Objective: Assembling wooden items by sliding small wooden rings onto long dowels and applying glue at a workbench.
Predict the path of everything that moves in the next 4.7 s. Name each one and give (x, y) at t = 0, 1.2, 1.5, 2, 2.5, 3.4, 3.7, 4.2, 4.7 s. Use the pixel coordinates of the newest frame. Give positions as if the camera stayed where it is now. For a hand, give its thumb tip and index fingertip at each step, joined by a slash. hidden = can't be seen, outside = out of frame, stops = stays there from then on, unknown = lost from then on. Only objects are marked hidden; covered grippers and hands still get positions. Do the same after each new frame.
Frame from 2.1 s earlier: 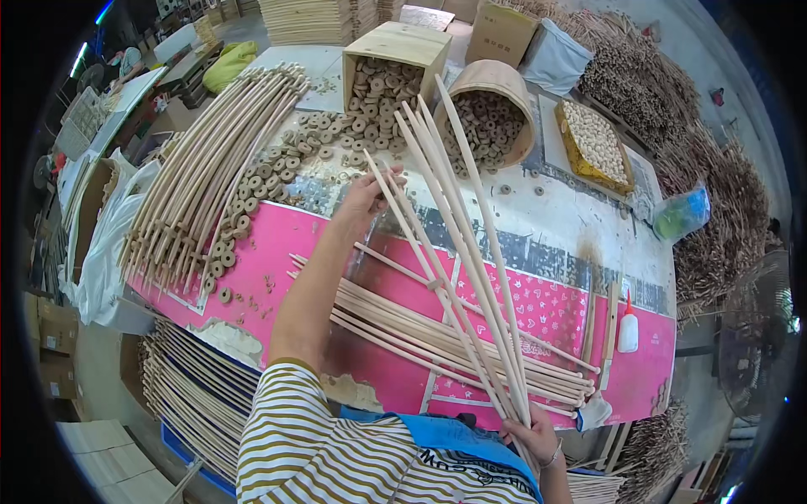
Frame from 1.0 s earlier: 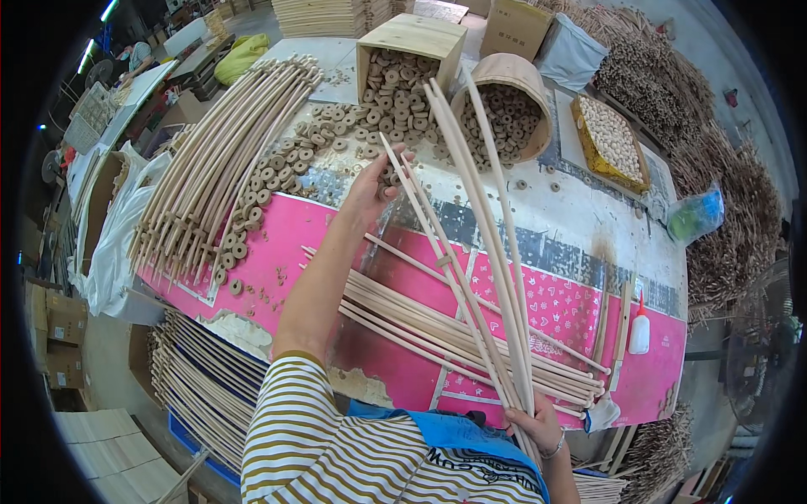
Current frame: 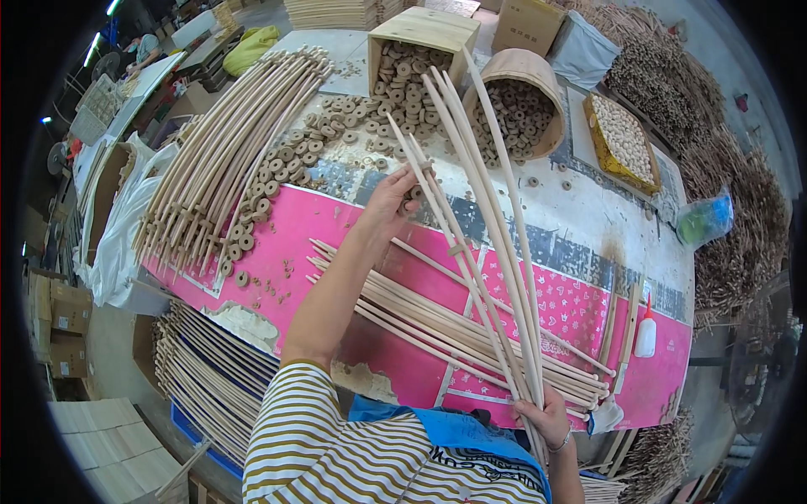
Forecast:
bundle of long wooden dowels: (496, 252) (508, 242) (495, 232) (491, 238) (479, 232) (468, 258) (466, 259) (467, 237) (465, 252)
handful of small wooden rings: (411, 193) (381, 136) (372, 134) (368, 144) (418, 230) (334, 163) (338, 164) (406, 210) (308, 178)
left hand: (420, 169)/(429, 170) (375, 116)/(389, 119) (370, 107)/(385, 116) (371, 115)/(383, 124) (440, 217)/(440, 224) (331, 140)/(343, 139) (344, 143)/(353, 142) (420, 202)/(387, 151) (306, 159)/(309, 150)
right hand: (515, 405)/(515, 388) (528, 373)/(528, 362) (533, 373)/(538, 367) (531, 371)/(536, 364) (526, 345)/(535, 332) (528, 360)/(537, 339) (528, 359)/(536, 337) (515, 340)/(525, 316) (530, 352)/(537, 328)

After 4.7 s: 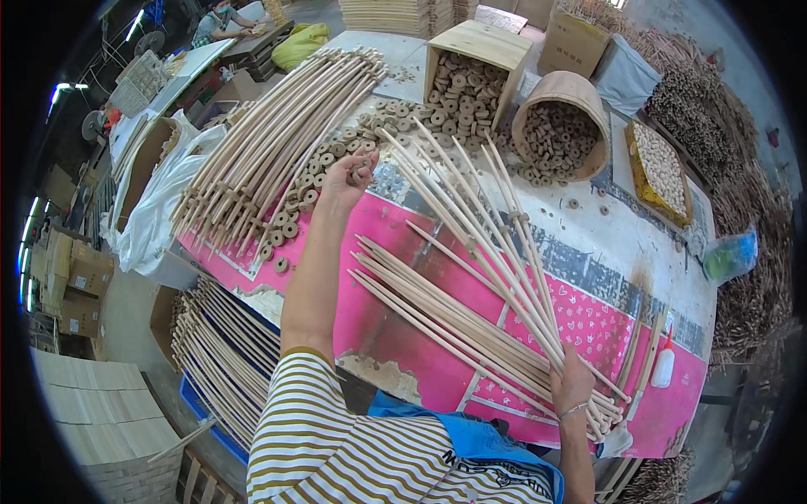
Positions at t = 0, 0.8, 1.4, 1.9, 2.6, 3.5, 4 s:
bundle of long wooden dowels: (504, 265) (501, 268) (500, 254) (509, 250) (489, 256) (502, 259) (505, 260)
handful of small wooden rings: (358, 174) (369, 162) (417, 202) (362, 182) (362, 150) (355, 153) (372, 142)
left hand: (358, 156)/(362, 147) (365, 137)/(382, 137) (444, 195)/(430, 175) (366, 169)/(368, 153) (377, 140)/(374, 125) (352, 151)/(357, 125) (383, 148)/(385, 141)
right hand: (554, 369)/(564, 346) (554, 376)/(566, 348) (552, 357)/(564, 331) (560, 356)/(571, 334) (551, 368)/(562, 343) (562, 369)/(574, 342) (570, 356)/(580, 328)

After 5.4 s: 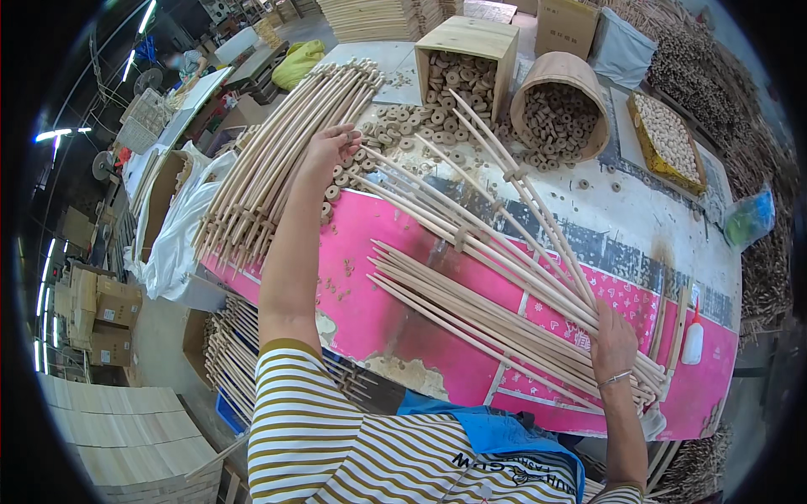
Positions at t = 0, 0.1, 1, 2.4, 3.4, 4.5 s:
bundle of long wooden dowels: (511, 252) (511, 253) (525, 238) (546, 213) stops
bundle of long wooden dowels: (498, 320) (498, 320) (498, 320) (498, 320) (503, 289) (502, 228)
single long wooden dowel: (537, 296) (537, 296) (537, 296) (537, 296) (515, 285) (489, 270)
left hand: (348, 135)/(354, 128) (350, 141)/(357, 130) (466, 182)/(492, 154) (417, 200)/(422, 190) (349, 245)/(350, 225) (376, 191)/(374, 181)
right hand: (596, 336)/(603, 300) (595, 336)/(601, 301) (585, 305)/(591, 276) (591, 281)/(603, 250) (563, 340)/(572, 334) (577, 355)/(576, 343)

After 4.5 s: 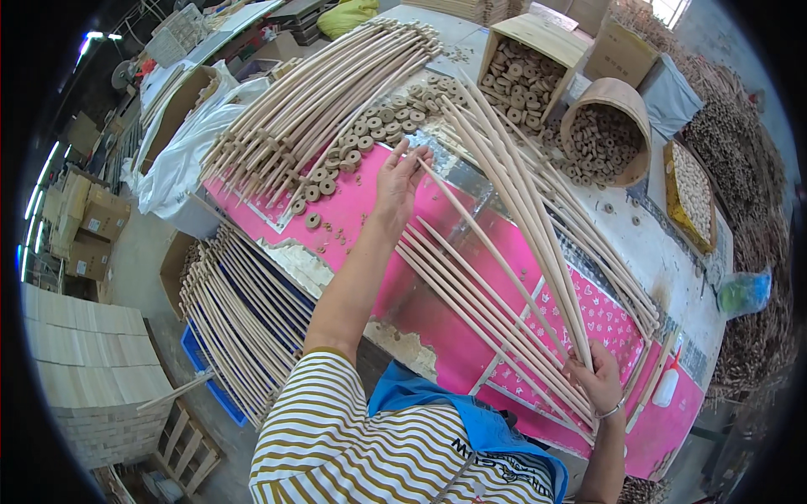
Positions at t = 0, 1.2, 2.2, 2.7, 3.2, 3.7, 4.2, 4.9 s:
bundle of long wooden dowels: (532, 224) (611, 201) (633, 280) (633, 277) (636, 279) (622, 272) (608, 276) (581, 251)
single long wooden dowel: (501, 262) (557, 275) stops
handful of small wooden rings: hidden hidden hidden (567, 176) (571, 157) (566, 169) (541, 171) (459, 150)
left hand: (412, 153)/(411, 143) (536, 186)/(542, 181) (563, 184)/(574, 176) (563, 182)/(573, 174) (578, 137)/(580, 143) (582, 157)/(585, 161) (562, 177)/(561, 180) (464, 129)/(476, 131)
right hand: (570, 365)/(571, 354) (637, 273)/(645, 261) (616, 352)/(624, 353) (610, 363)/(616, 361) (611, 369)/(610, 369) (604, 372)/(605, 367) (598, 374)/(600, 373) (587, 351)/(592, 348)

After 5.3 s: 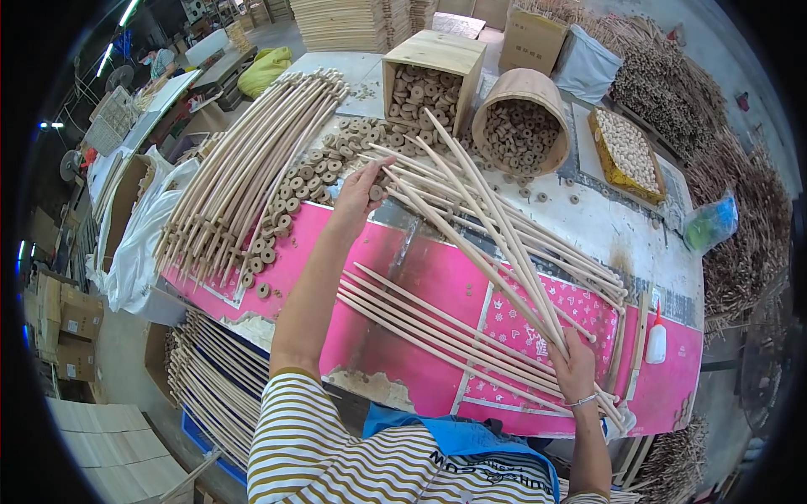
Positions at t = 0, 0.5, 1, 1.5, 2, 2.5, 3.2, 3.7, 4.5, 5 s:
bundle of long wooden dowels: (514, 262) (520, 261) (526, 246) (517, 252) (513, 258) (507, 262) (506, 253) (508, 260) (501, 271) (507, 255)
handful of small wooden rings: (376, 192) (382, 201) (363, 190) (355, 177) (355, 165) (374, 169) (440, 236) (341, 165) (347, 162) (407, 197)
left hand: (376, 162)/(393, 161) (394, 177)/(406, 178) (360, 171)/(376, 169) (351, 150)/(369, 152) (348, 143)/(369, 143) (376, 141)/(395, 147) (455, 208)/(463, 215) (345, 145)/(353, 145) (359, 147)/(363, 140) (417, 180)/(423, 171)
right hand: (550, 346)/(559, 341) (553, 335)/(561, 326) (553, 316)/(563, 313) (560, 330)/(569, 325) (558, 330)/(564, 320) (553, 331)/(558, 316) (546, 313)/(551, 296) (558, 326)/(560, 306) (548, 332)/(549, 311) (545, 310)/(548, 295)

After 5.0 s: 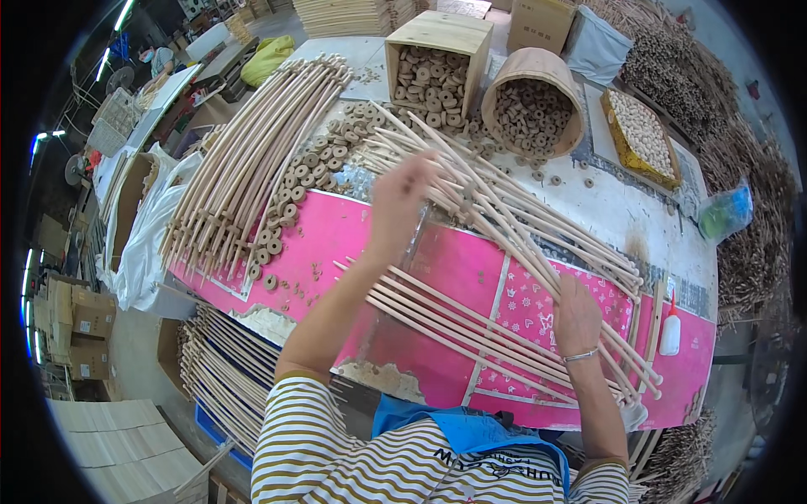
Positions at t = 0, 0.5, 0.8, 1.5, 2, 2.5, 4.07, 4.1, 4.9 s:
bundle of long wooden dowels: (520, 242) (523, 248) (523, 251) (517, 260) (525, 251) (513, 223) (513, 200) stops
bundle of long wooden dowels: (473, 331) (473, 331) (473, 331) (473, 331) (473, 331) (473, 331) (488, 361) (490, 361) (470, 200)
handful of small wooden rings: (414, 184) (361, 120) (370, 125) (379, 143) (385, 130) hidden hidden hidden hidden
left hand: (423, 166)/(430, 156) (377, 100)/(375, 116) (392, 115)/(384, 132) (399, 139)/(383, 150) (399, 122)/(402, 119) (432, 110)/(416, 78) (495, 209)/(514, 181) (490, 207)/(507, 179) (307, 191)/(316, 179)
right hand: (559, 300)/(563, 284) (575, 304)/(574, 294) (571, 300)/(571, 290) (569, 300)/(569, 288) (571, 286)/(571, 279) (562, 273)/(564, 266) (533, 396)/(545, 359) (533, 394)/(543, 363) (530, 314)/(530, 296)

